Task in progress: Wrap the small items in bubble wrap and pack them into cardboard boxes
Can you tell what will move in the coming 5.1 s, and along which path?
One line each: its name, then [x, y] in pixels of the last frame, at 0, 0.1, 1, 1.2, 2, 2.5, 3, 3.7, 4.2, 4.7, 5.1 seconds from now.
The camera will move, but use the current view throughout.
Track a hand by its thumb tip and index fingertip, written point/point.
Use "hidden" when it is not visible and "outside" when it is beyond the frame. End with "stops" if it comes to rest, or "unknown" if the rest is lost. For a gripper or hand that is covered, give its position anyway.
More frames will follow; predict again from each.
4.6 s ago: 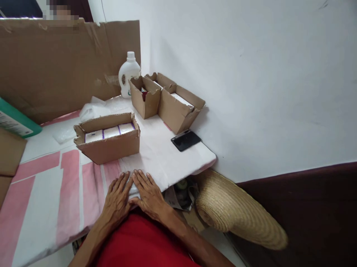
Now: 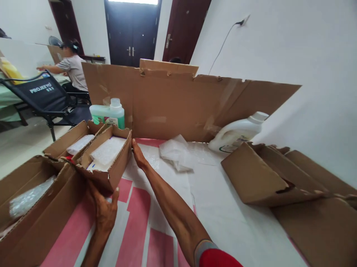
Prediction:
cardboard box with colorful packets: [262, 175] [262, 175] [262, 175] [262, 175] [264, 187] [254, 247] [220, 242] [235, 244] stops
bubble wrap sheet: [151, 159] [151, 159] [174, 174] [177, 180] [179, 184] [167, 194] outside outside hidden hidden outside
left hand: [119, 187]/[88, 179] [119, 184]/[85, 179] [127, 190]/[90, 184] [146, 210]/[115, 190] [168, 183]/[163, 176] [150, 189]/[148, 186] [134, 237]/[131, 227] outside outside outside outside

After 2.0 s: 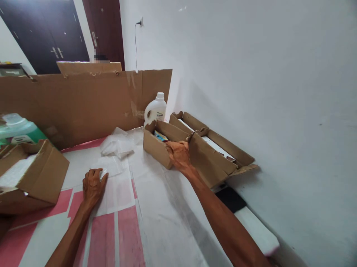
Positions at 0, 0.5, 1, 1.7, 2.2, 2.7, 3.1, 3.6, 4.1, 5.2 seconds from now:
cardboard box with colorful packets: [165, 144] [144, 184] [123, 193] [123, 188] stops
bubble wrap sheet: [106, 170] [92, 183] [60, 251] outside outside outside outside outside outside outside
left hand: [105, 174]/[102, 170] [84, 186]/[85, 186] [59, 233]/[63, 228] outside [100, 261]/[100, 260] [119, 257]/[121, 237] [126, 261]/[126, 233] [111, 254]/[99, 227] outside/[103, 241] outside
right hand: [164, 150]/[163, 148] [162, 199]/[156, 202] [143, 198]/[135, 202] outside outside outside [95, 266]/[101, 231] [126, 239]/[130, 211] [123, 245]/[129, 214] outside

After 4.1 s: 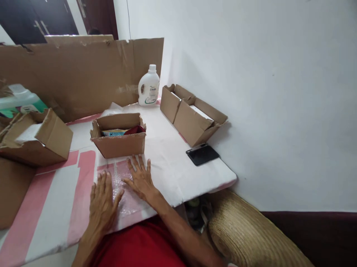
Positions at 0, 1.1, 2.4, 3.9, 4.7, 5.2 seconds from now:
bubble wrap sheet: [123, 193] [118, 205] [116, 191] [136, 184] [144, 180] [145, 179]
left hand: [119, 191]/[108, 174] [82, 235]/[99, 214] [95, 203]/[86, 191] [128, 212]/[131, 200] [132, 193]/[131, 188] [142, 199]/[146, 190]
right hand: [122, 178]/[126, 160] [148, 216]/[138, 211] [136, 181]/[140, 176] [140, 208]/[135, 199] [155, 191]/[153, 187] [154, 186]/[154, 180]

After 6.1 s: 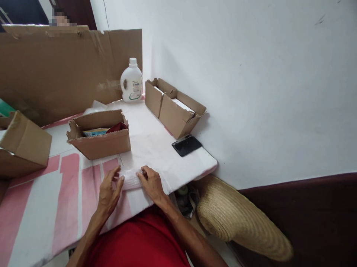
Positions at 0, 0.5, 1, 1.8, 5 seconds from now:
bubble wrap sheet: [130, 179] [135, 180] [132, 187] [107, 129] hidden
left hand: [122, 178]/[120, 167] [134, 190]/[137, 177] [121, 194]/[133, 184] [111, 134]/[107, 132] unknown
right hand: [139, 173]/[139, 175] [138, 172]/[136, 168] [136, 181]/[139, 181] [139, 166]/[139, 172] [66, 169]/[67, 162]

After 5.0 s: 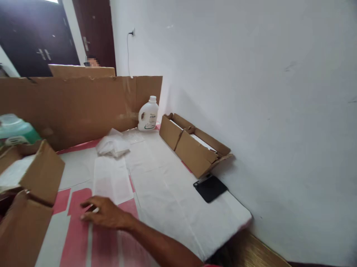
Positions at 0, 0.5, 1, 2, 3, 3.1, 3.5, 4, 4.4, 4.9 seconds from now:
cardboard box with white product package: [174, 130] [174, 130] [164, 134] [134, 177] [135, 174] [135, 175] [136, 180] stops
large bubble wrap sheet: [112, 143] [112, 143] [112, 143] [117, 140] [116, 139] [111, 143] [66, 185] outside outside [139, 266]
right hand: [80, 214]/[80, 204] [177, 133]/[179, 127] [162, 138]/[162, 136] [165, 177]/[158, 184] [161, 175]/[155, 175] [162, 176]/[154, 170] [140, 212]/[135, 193] outside [151, 238]/[151, 245] [157, 245]/[157, 254]

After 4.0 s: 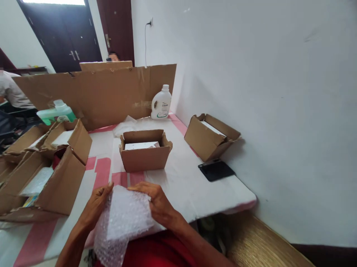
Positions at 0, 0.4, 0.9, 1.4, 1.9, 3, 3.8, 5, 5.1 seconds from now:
large bubble wrap sheet: [122, 221] [135, 200] [142, 202] [145, 206] [137, 207] [131, 206] [135, 206] [130, 198] [130, 198]
left hand: [116, 185]/[109, 200] [123, 191]/[119, 183] [135, 214]/[133, 201] [136, 211]/[134, 204] [126, 177]/[126, 180] [122, 194]/[114, 181] [115, 237]/[113, 202] [101, 210]/[96, 211] [101, 209]/[96, 210]
right hand: [137, 197]/[127, 195] [153, 189]/[153, 195] [157, 194]/[157, 202] [158, 197]/[157, 201] [160, 207]/[158, 212] [137, 192]/[140, 175] [166, 233]/[161, 195] [170, 192]/[172, 198] [170, 192]/[172, 198]

